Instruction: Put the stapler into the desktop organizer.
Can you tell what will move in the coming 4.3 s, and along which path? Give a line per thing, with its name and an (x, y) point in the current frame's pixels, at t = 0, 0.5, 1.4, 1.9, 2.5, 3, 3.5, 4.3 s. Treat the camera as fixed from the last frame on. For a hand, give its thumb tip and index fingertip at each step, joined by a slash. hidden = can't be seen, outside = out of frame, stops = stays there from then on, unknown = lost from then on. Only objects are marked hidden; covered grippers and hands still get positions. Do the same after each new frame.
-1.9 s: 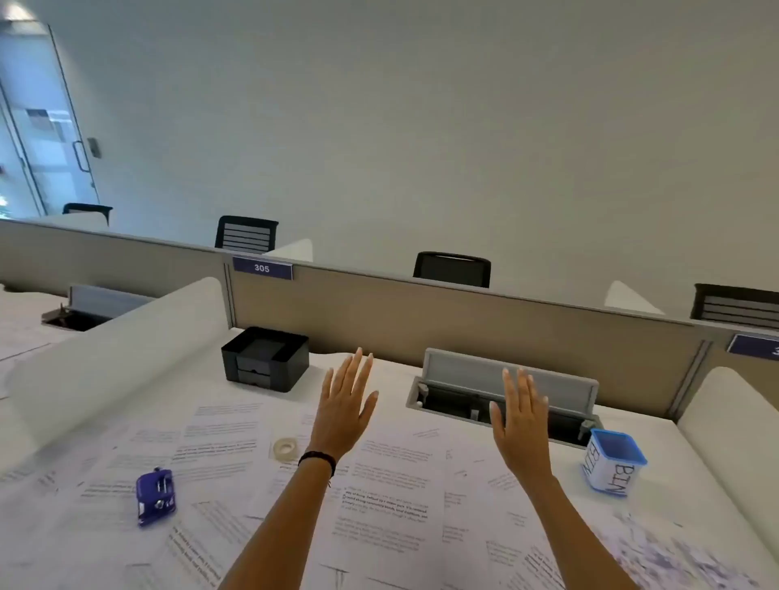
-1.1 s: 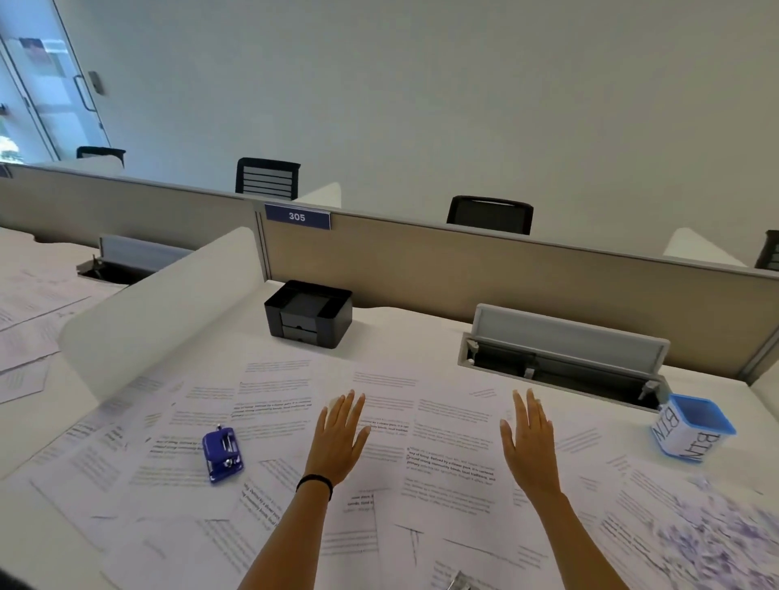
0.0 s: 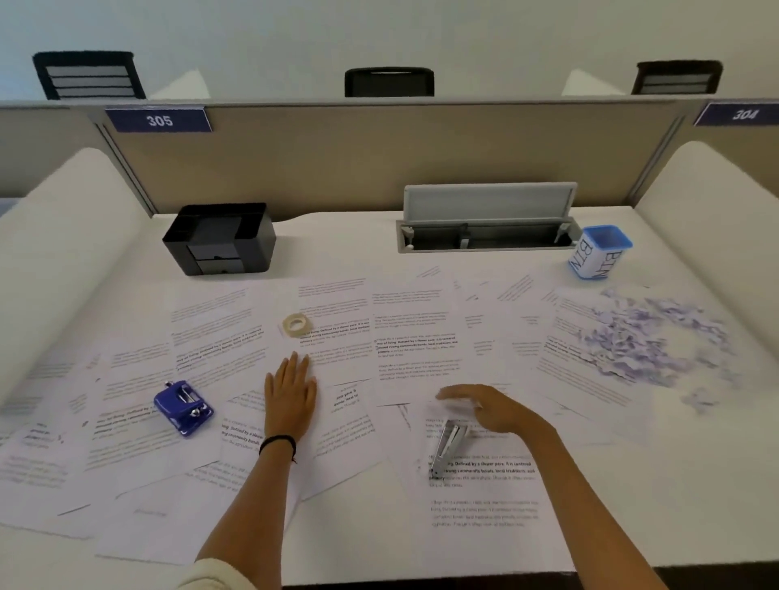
silver stapler: (447, 448) (449, 447) (397, 401) (342, 365) (253, 290) (175, 221) (168, 229) (180, 233)
left hand: (311, 378)/(303, 357) (308, 382)/(301, 360) (296, 370)/(292, 348) (228, 330)/(226, 315) (167, 321)/(167, 307) stops
right hand: (479, 412)/(442, 398) (465, 439)/(433, 420) (416, 406)/(407, 382) (349, 363)/(345, 344) (261, 292)/(254, 274) (180, 217)/(189, 210) (160, 233)/(168, 228) (166, 246)/(161, 250)

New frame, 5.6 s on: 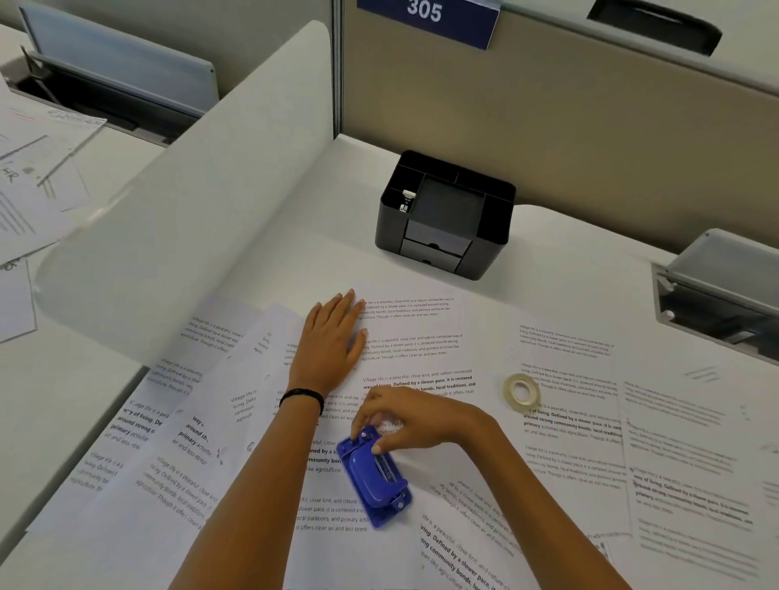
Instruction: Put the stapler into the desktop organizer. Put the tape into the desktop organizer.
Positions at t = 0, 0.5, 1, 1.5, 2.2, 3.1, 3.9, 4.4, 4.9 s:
blue hole punch: (374, 477) (384, 445) (391, 448) (398, 379) (464, 143) (437, 159) (425, 163) stops
right hand: (371, 446)/(352, 431) (396, 432)/(388, 407) (389, 404)/(388, 397) (406, 347)/(401, 341) (497, 128)/(490, 121) (451, 140)/(450, 140) (497, 203)/(486, 188) (529, 335)/(516, 321) (508, 410)/(511, 376)

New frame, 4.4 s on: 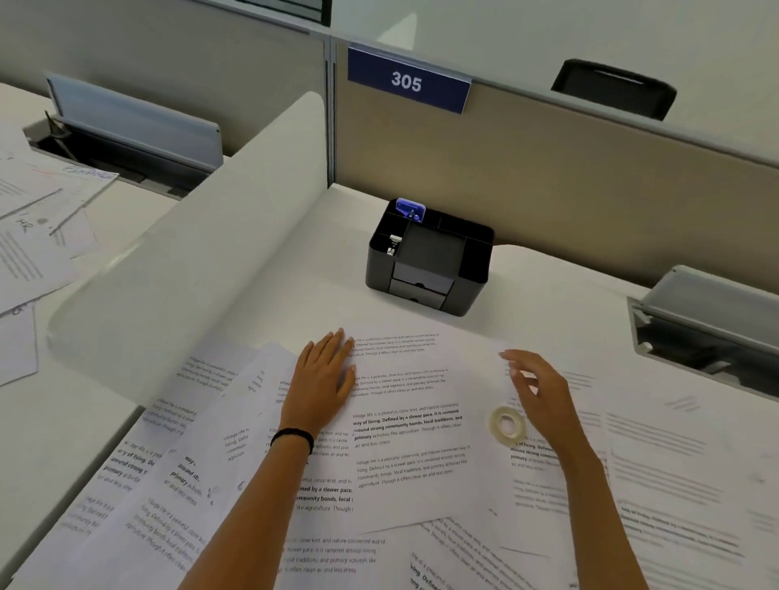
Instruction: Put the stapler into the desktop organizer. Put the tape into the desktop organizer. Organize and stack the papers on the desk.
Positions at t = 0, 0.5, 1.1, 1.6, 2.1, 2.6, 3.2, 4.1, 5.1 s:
roll of tape: (508, 425) (509, 428) (472, 360) (437, 257) stops
bunch of printed papers: (183, 468) (183, 468) (183, 468) (183, 468) (183, 468) (183, 468) (183, 468) (201, 524) (206, 523)
left hand: (354, 365)/(349, 337) (355, 366)/(349, 339) (354, 365)/(349, 336) (354, 365)/(348, 337) (352, 366)/(349, 341) (354, 375)/(356, 350) (202, 430)/(191, 401) (216, 469)/(138, 437) (209, 492)/(155, 463)
right hand: (511, 368)/(498, 356) (495, 444)/(496, 410) (457, 367)/(467, 343) (428, 255)/(440, 251) (448, 269)/(447, 250) (445, 394)/(438, 373) (465, 490)/(463, 437) (352, 576)/(348, 494) (358, 559)/(352, 499)

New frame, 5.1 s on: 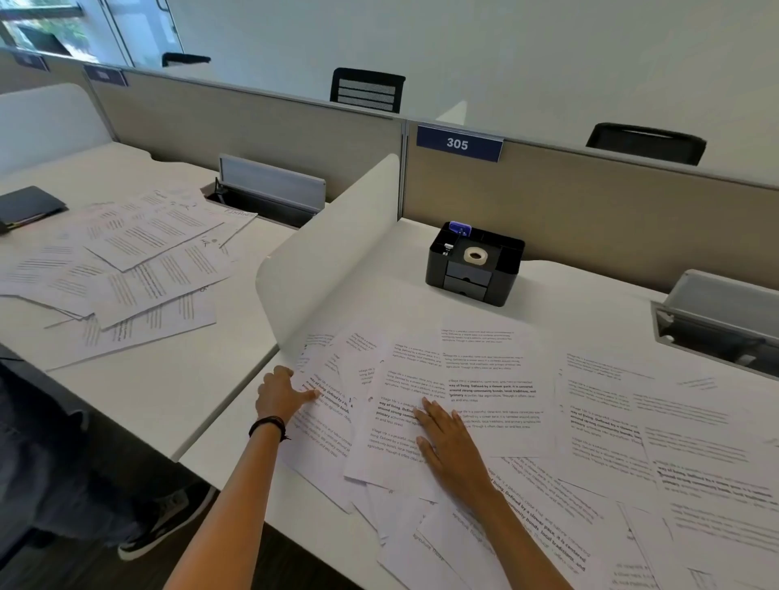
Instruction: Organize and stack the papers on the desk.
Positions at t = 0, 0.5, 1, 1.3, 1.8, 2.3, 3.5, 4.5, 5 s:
bunch of printed papers: (319, 411) (343, 398) (341, 389) (349, 390) (355, 376) (360, 321) (509, 360) (501, 370) (425, 371)
left hand: (321, 393)/(287, 375) (341, 387)/(321, 376) (333, 381)/(320, 374) (347, 392)/(339, 378) (352, 375)/(341, 366) (355, 312)/(348, 298) (460, 325)/(446, 308) (424, 343)/(430, 341) (358, 311)/(364, 313)
right hand: (420, 435)/(415, 405) (428, 429)/(427, 401) (431, 425)/(428, 401) (433, 429)/(429, 404) (439, 427)/(435, 403) (449, 411)/(445, 395) (563, 362)/(573, 346) (553, 390)/(548, 382) (497, 386)/(494, 376)

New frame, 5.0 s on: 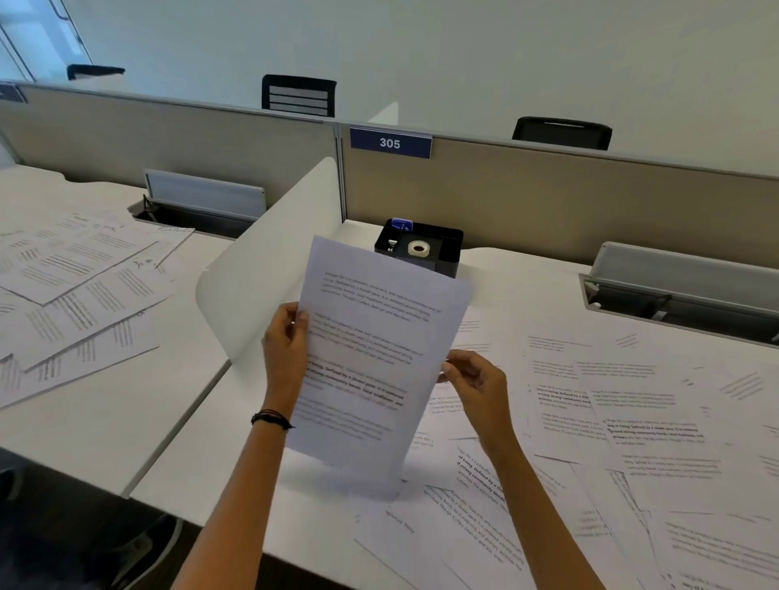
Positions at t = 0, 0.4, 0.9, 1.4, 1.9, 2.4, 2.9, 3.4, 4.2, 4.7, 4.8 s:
bunch of printed papers: (371, 359) (272, 404) (268, 406) (270, 412) stops
bunch of printed papers: (432, 426) (432, 426) (432, 426) (432, 426) (407, 384) (436, 376) (451, 342) (448, 305) (479, 321) (479, 316) (486, 311)
left hand: (304, 312)/(311, 314) (228, 350)/(235, 352) (221, 368)/(223, 369) (317, 375)/(318, 368) (372, 385)/(351, 379) (385, 375)/(383, 358) (409, 332)/(407, 307) (412, 298)/(398, 245) (418, 299)/(408, 255) (397, 298)/(393, 275) (395, 298)/(390, 278)
right hand: (444, 365)/(441, 357) (410, 428)/(416, 400) (441, 429)/(447, 399) (445, 429)/(449, 400) (445, 429)/(453, 400) (453, 422)/(456, 405) (467, 419)/(470, 393) (469, 394)/(475, 379) (511, 352)/(512, 340) (501, 360)/(508, 338) (505, 355)/(514, 334)

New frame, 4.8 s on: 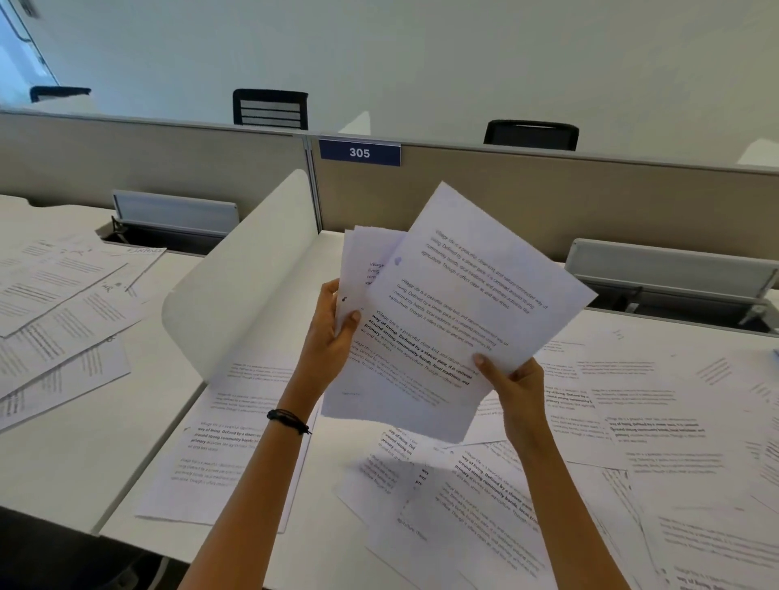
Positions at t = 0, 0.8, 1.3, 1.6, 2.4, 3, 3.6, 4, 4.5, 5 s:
bunch of printed papers: (432, 322) (432, 347) (416, 353) (349, 382) (255, 432) (244, 434) stops
bunch of printed papers: (469, 493) (469, 493) (469, 493) (469, 493) (469, 493) (469, 493) (462, 482) (459, 467) (423, 423) (426, 416)
left hand: (362, 310)/(356, 290) (373, 341)/(373, 335) (343, 336)/(348, 339) (279, 338)/(284, 330) (196, 396)/(198, 393) (395, 416)/(390, 392) (438, 444)/(422, 423) (432, 442)/(420, 415) (376, 414)/(360, 397) (391, 410)/(372, 394)
right hand: (476, 359)/(484, 337) (474, 359)/(480, 344) (471, 365)/(473, 357) (435, 378)/(444, 352) (485, 415)/(480, 398) (511, 450)/(513, 425) (474, 447)/(486, 416) (481, 428)/(477, 399) (477, 432)/(465, 407) (417, 474)/(412, 460)

